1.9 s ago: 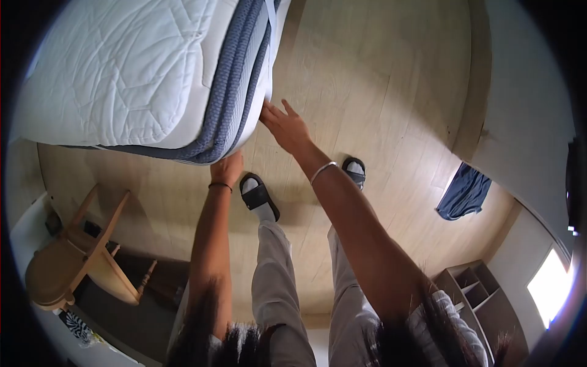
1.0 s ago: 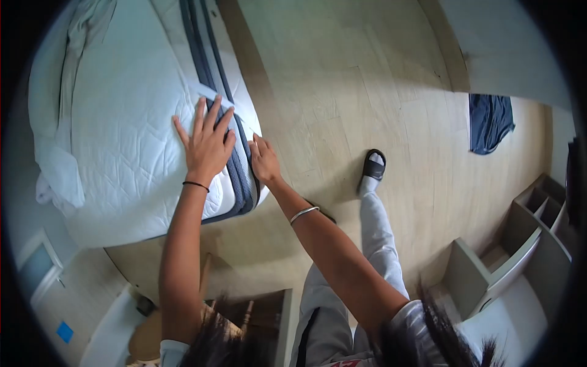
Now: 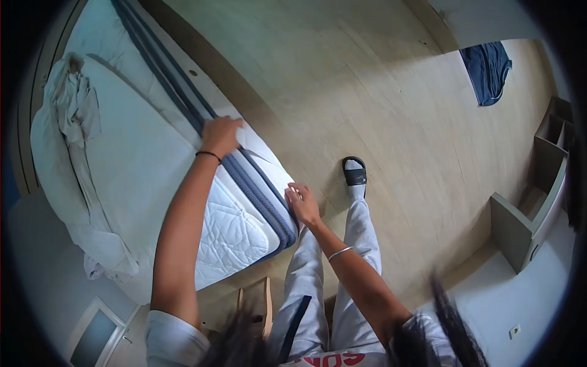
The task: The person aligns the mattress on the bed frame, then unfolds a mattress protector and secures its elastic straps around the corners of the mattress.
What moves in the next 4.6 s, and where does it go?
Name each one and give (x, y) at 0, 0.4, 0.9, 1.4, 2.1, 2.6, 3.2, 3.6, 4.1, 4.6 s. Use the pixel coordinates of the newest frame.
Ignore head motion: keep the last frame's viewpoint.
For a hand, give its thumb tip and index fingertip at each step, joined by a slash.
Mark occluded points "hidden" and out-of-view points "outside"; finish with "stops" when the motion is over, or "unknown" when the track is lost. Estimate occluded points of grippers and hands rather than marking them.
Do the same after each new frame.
white quilted mattress protector: (151, 183) (145, 196) (133, 195) (124, 189) (105, 183) (51, 159) (49, 122) (37, 120) (47, 81) (37, 117)
crumpled white bed sheets: (84, 174) (84, 174) (84, 174) (84, 174) (84, 174) (84, 174) (84, 174) (84, 174) (37, 83) (37, 96)
left hand: (232, 143)/(239, 127) (207, 159)/(178, 144) (201, 162)/(179, 144) (196, 162)/(193, 155) (200, 143)/(203, 148) (82, 51)/(76, 70) (67, 51)/(68, 65) (61, 53)/(62, 61) (64, 38)/(64, 41) (48, 69)/(56, 67)
right hand: (289, 191)/(291, 188) (237, 169)/(244, 160) (225, 216)/(235, 195) (238, 224)/(257, 217) (98, 82)/(97, 86) (90, 1)/(89, 5) unknown

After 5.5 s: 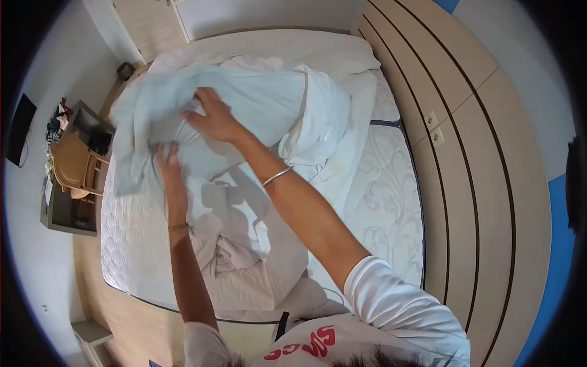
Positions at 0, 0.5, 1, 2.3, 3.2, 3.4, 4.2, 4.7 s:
white quilted mattress protector: (248, 206) (280, 218) (283, 208) (369, 242) (376, 276) (396, 273) (353, 278) (345, 252)
white pillow: (179, 159) (166, 156) (159, 145) (200, 167) stops
white pillow: (248, 108) (273, 121) (267, 128) (304, 182) stops
crumpled white bed sheets: (202, 138) (234, 150) (221, 149) (267, 253) stops
left hand: (172, 157)/(173, 142) (245, 155)/(250, 154) (225, 155)/(223, 150) (365, 302)/(369, 295) (382, 322)/(380, 322) (390, 331)/(387, 330) (371, 322)/(371, 323) (334, 332)/(336, 321)
right hand: (189, 119)/(192, 92) (302, 240)/(303, 222) (282, 209)/(275, 201) (381, 315)/(388, 301) (443, 302)/(442, 302) (449, 312)/(448, 312) (432, 301)/(431, 301) (408, 328)/(406, 324)

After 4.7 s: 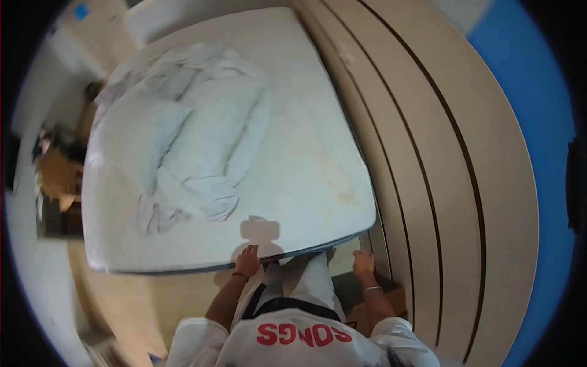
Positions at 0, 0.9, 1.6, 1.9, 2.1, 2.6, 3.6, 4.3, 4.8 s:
white quilted mattress protector: (257, 174) (291, 181) (305, 161) (302, 164) (294, 172) (301, 174) (289, 194) (252, 185) (235, 189)
left hand: (259, 260)/(259, 248) (307, 246)/(311, 229) (333, 233)/(336, 230) (335, 238)/(338, 235) (335, 239)/(336, 237) (336, 244)/(340, 239) (303, 259)/(305, 254) (234, 254)/(234, 251) (237, 257)/(238, 257)
right hand: (358, 259)/(355, 254) (355, 228)/(350, 216) (375, 214)/(375, 213) (376, 220)/(376, 219) (369, 223)/(369, 222) (375, 237)/(373, 239) (332, 246)/(330, 252) (274, 252)/(271, 246) (275, 254)/(272, 251)

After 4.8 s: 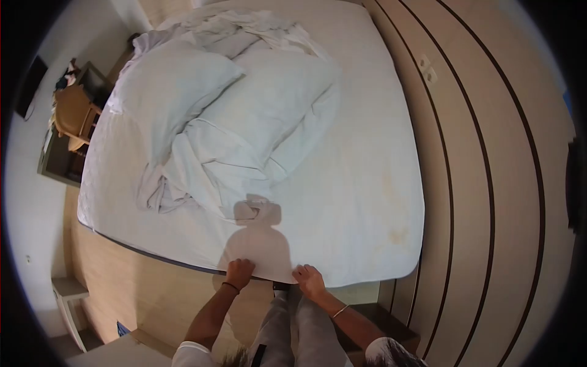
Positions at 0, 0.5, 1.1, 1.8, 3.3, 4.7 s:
white quilted mattress protector: (271, 183) (250, 222) (151, 227) (142, 222) (108, 180) (93, 174)
left hand: (248, 268)/(249, 269) (222, 276)/(224, 267) (143, 250)/(144, 245) (144, 254)/(143, 251) (93, 228)/(93, 228) (77, 217)/(79, 215)
right hand: (300, 279)/(297, 274) (300, 290)/(297, 284) (167, 260)/(162, 249) (164, 261)/(161, 258) (103, 236)/(102, 234) (87, 229)/(86, 226)

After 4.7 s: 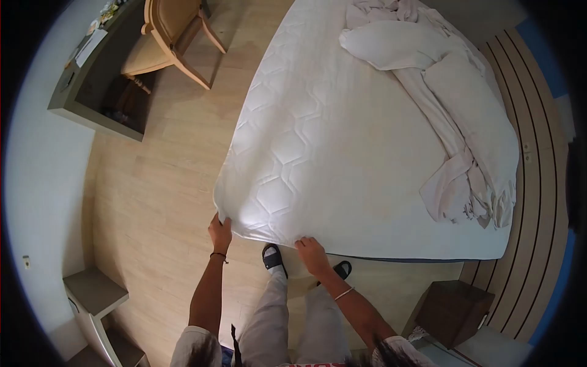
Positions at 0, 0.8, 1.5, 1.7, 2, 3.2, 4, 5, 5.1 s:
white quilted mattress protector: (358, 147) (389, 153) (382, 144) (382, 128) (371, 112) (359, 67) (331, 40) (360, 79) (360, 82)
left hand: (228, 219)/(225, 213) (272, 210)/(271, 191) (274, 207)/(277, 192) (278, 197)/(280, 181) (271, 207)/(276, 189) (259, 71)/(271, 70) (273, 41)/(274, 42) (267, 56)/(268, 55) (267, 58)/(268, 58)
right hand: (301, 249)/(298, 244) (521, 224)/(528, 230) (509, 221)/(521, 234) (402, 137)/(423, 142) (270, 126)/(278, 116) (241, 108)/(271, 90) (263, 52)/(264, 51) (237, 125)/(240, 125) (237, 126)/(240, 124)

